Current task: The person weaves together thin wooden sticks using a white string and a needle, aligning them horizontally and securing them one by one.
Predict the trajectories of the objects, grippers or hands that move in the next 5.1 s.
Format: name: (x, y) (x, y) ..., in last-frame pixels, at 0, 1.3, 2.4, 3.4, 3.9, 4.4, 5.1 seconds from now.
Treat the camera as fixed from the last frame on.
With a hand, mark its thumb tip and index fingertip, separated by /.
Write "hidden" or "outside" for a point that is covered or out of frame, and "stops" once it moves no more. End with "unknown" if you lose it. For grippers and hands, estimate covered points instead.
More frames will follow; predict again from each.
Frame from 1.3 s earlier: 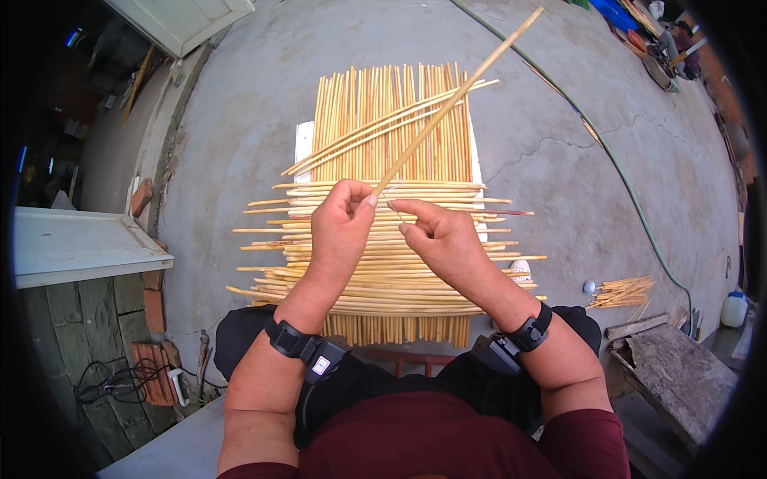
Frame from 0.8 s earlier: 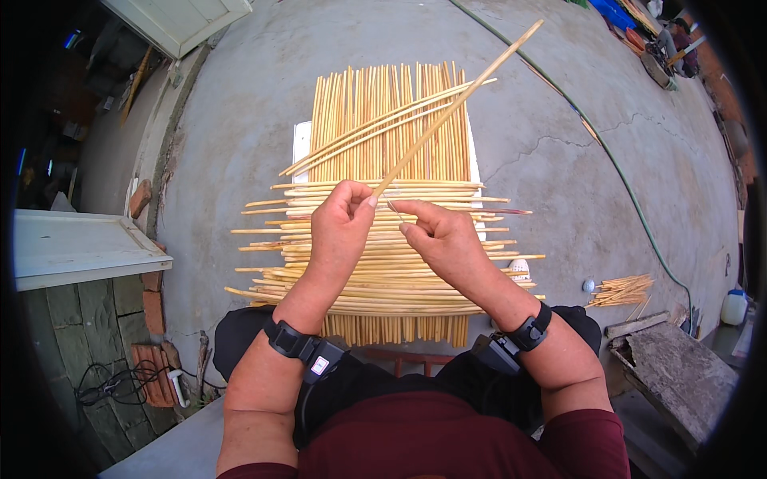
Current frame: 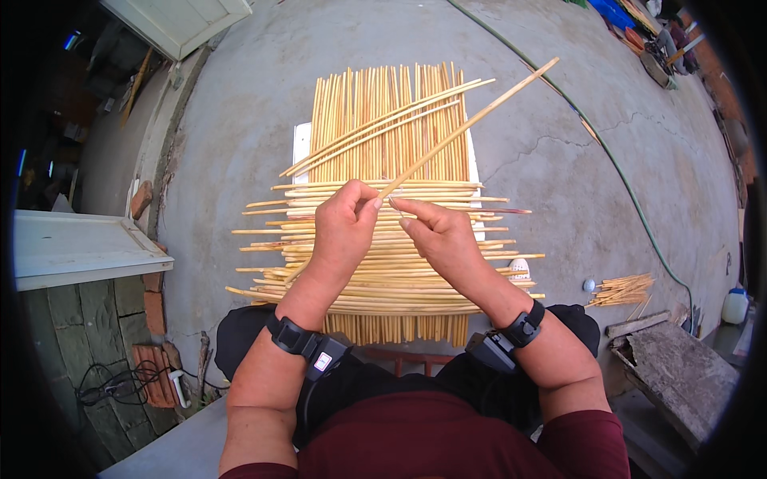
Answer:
thin wooden stick: (405, 176) (413, 194) (403, 172) (398, 186) stops
metal needle: (397, 210) (401, 201) (650, 170) (677, 158) (689, 153) (690, 149) (691, 144)
white string: hidden (404, 216) (509, 217) (547, 181) (545, 162) (546, 153) (545, 155)
left hand: (376, 200)/(373, 202) (387, 207)/(390, 202) (365, 178)/(365, 175) (367, 182)/(368, 183) (369, 182)/(371, 178) (366, 182)/(368, 182) (387, 205)/(369, 173)
right hand: (405, 223)/(397, 205) (403, 192)/(409, 196) (658, 183)/(638, 199) (684, 167)/(682, 171) (681, 154)/(685, 168) (694, 169)/(699, 203) (685, 157)/(683, 162)

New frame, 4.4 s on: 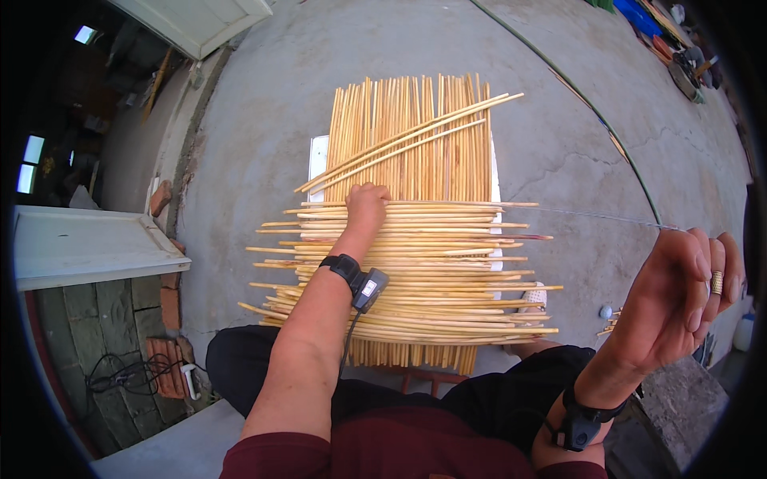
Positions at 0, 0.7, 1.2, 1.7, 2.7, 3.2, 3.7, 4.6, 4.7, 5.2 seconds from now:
metal needle: (733, 242) (736, 237) (737, 235) (679, 222) (410, 457) (400, 392) (381, 352) (388, 348) (389, 347) (401, 339)
white string: (575, 216) (573, 225) (578, 231) (483, 276) (469, 323) (476, 295) (461, 288) (446, 272) (442, 268) (452, 263)
left hand: (386, 201)/(388, 201) (406, 227)/(389, 193) (407, 227)/(391, 195) (416, 227)/(399, 194) (405, 223)/(393, 193) (404, 224)/(390, 194) (411, 228)/(399, 194) (405, 227)/(403, 199) (380, 210)/(381, 188) (374, 167)/(373, 150)
right hand: (731, 264)/(726, 301) (725, 250)/(722, 259) (726, 252)/(724, 265) (677, 248)/(650, 259) (439, 449)/(442, 440) (416, 397)/(421, 389) (396, 358)/(402, 353) (401, 356)/(402, 348) (402, 356)/(403, 349) (410, 348)/(413, 345)

